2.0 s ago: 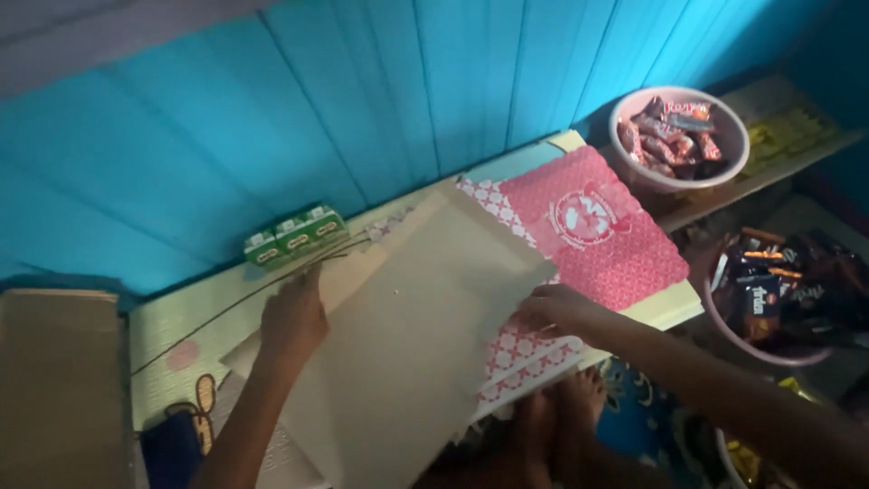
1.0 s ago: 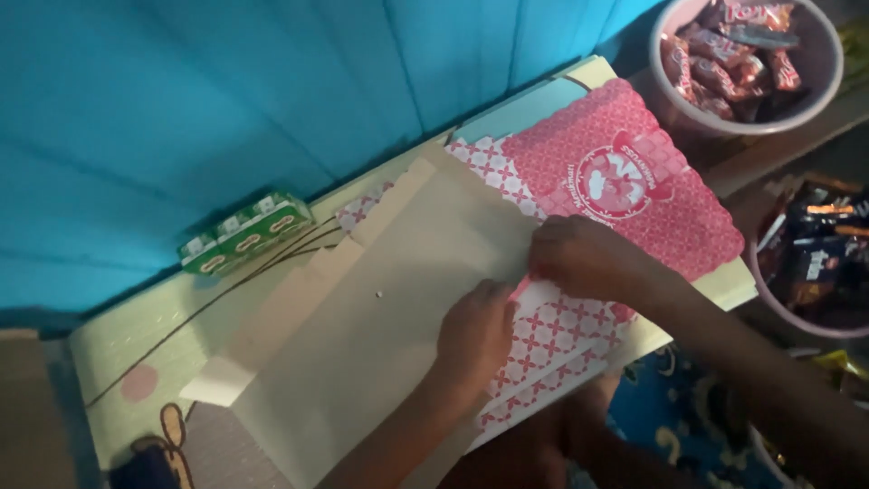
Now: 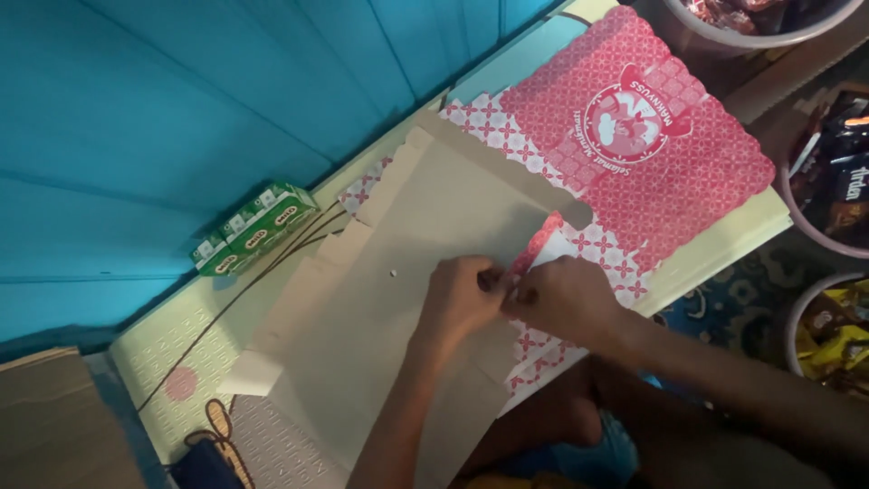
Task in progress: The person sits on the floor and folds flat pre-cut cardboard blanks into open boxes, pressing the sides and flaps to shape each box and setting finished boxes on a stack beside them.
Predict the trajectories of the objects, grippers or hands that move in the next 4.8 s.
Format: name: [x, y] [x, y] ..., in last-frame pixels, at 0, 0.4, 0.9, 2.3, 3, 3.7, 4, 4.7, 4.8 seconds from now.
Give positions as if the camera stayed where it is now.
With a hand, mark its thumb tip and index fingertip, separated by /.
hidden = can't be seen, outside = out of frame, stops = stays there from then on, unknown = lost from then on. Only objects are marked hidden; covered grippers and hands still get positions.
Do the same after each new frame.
left hand: [506, 280]/[498, 288] [506, 281]/[502, 287] [509, 277]/[500, 289] [519, 262]/[511, 273] [520, 259]/[518, 260] stops
right hand: [514, 305]/[529, 307] [516, 295]/[536, 300] [521, 290]/[540, 294] [541, 272]/[553, 275] [546, 265]/[559, 272] [555, 255]/[571, 268] [557, 253]/[571, 262] [565, 243]/[575, 255] [566, 241]/[573, 254]

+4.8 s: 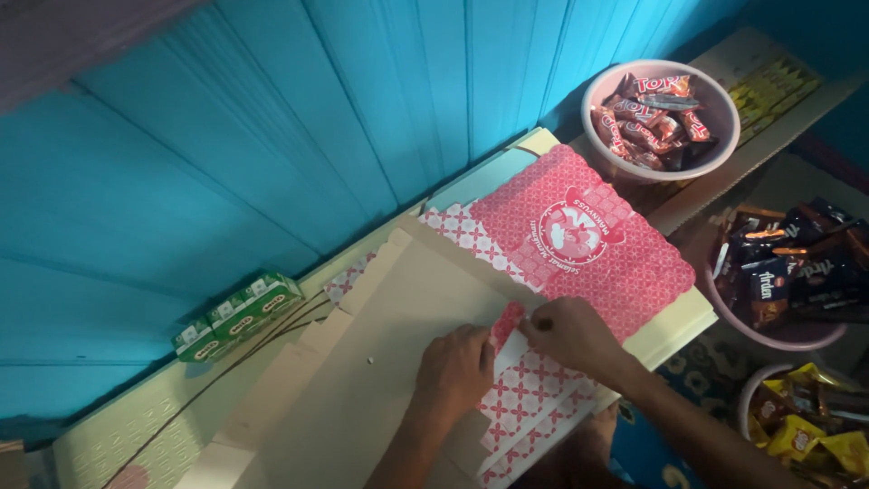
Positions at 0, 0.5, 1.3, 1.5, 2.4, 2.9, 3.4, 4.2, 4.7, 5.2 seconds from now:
flat brown cardboard box blank: [373, 390] [372, 389] [373, 392] [374, 392] [371, 391] [366, 393] [366, 396] [372, 397] [364, 401] [365, 410]
left hand: [485, 346]/[484, 346] [485, 346]/[482, 348] [485, 345]/[486, 344] [486, 346]/[484, 344] [486, 341]/[482, 346] [496, 376]/[480, 363] [494, 406]/[487, 380] [466, 388]/[466, 366] [559, 486]/[547, 455] outside
right hand: [527, 324]/[535, 336] [532, 318]/[540, 335] [528, 325]/[541, 339] [525, 329]/[537, 345] [513, 349]/[527, 357] [518, 344]/[503, 317] [527, 346]/[513, 338] [511, 337]/[496, 330] [512, 367]/[500, 343] [540, 403]/[515, 366]

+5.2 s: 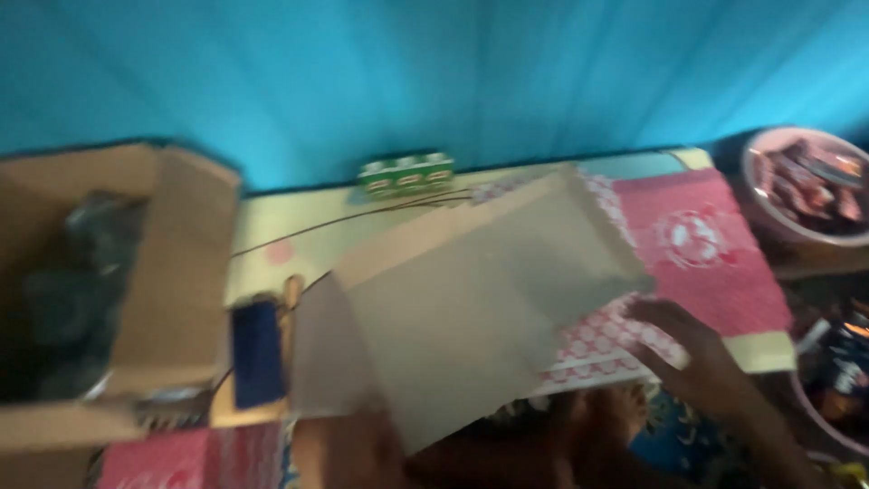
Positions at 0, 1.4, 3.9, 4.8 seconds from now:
flat brown cardboard box blank: [472, 296] [472, 296] [472, 296] [507, 287]
dark blue smartphone: [257, 353] hidden [280, 341] [279, 340]
right hand: [636, 354]/[630, 316] [610, 432]/[606, 403] outside [573, 360]/[564, 335]

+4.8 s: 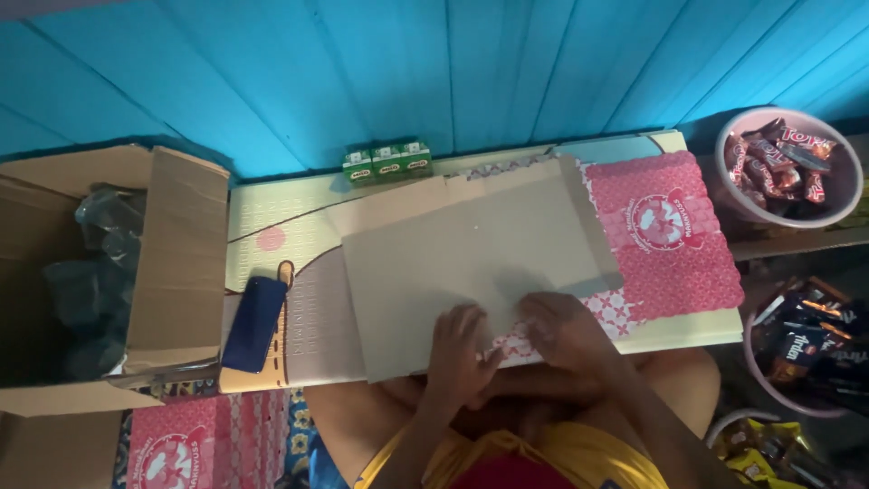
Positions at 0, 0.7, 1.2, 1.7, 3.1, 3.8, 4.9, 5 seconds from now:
left hand: [499, 348]/[486, 314] [490, 345]/[476, 303] [489, 343]/[474, 303] [491, 343]/[473, 305] [492, 340]/[471, 302] [491, 335]/[478, 301] [488, 314]/[485, 310] [486, 312]/[485, 309]
right hand: [531, 331]/[523, 307] [518, 327]/[506, 310] [488, 366]/[494, 315] [476, 383]/[488, 323] [503, 322]/[500, 314] [512, 320]/[508, 307] [508, 306]/[509, 304] [507, 307]/[510, 303]

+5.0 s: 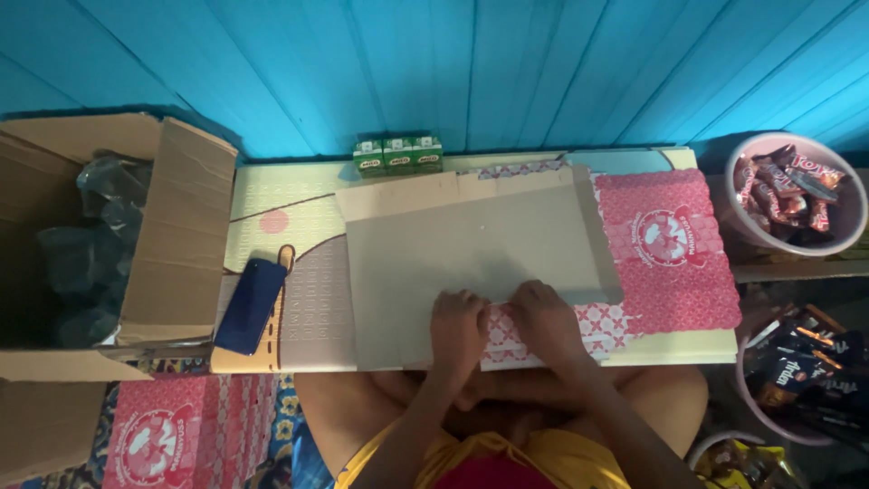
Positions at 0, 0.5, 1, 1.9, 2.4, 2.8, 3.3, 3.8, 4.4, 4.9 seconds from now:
flat brown cardboard box blank: [472, 262] [471, 264] [471, 264] [471, 264] [470, 262] [469, 262] [471, 261] [473, 263] [483, 283] [494, 282]
left hand: [489, 312]/[488, 309] [488, 309]/[482, 309] [499, 310]/[480, 296] [485, 312]/[475, 290] [490, 306]/[476, 286] [499, 300]/[475, 283] [502, 307]/[476, 283] [497, 306]/[477, 286] [534, 345]/[526, 314] [552, 294]/[538, 300]
right hand: [510, 308]/[514, 305] [509, 307]/[513, 302] [510, 303]/[513, 292] [511, 311]/[512, 287] [519, 293]/[517, 284] [511, 296]/[512, 286] [516, 295]/[515, 289] [511, 302]/[517, 291] [561, 290]/[560, 278] [581, 324]/[577, 336]

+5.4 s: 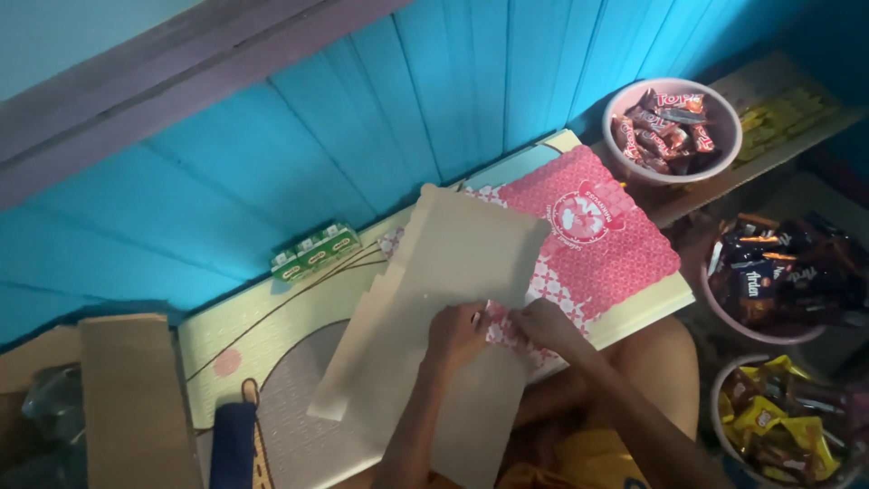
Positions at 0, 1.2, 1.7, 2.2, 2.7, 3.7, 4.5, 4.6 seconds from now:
right hand: [517, 313]/[523, 338] [511, 316]/[516, 341] [503, 320]/[518, 347] [499, 325]/[513, 349] [499, 329]/[512, 349] [501, 335]/[513, 352] [492, 345]/[513, 355] [492, 343]/[511, 354]

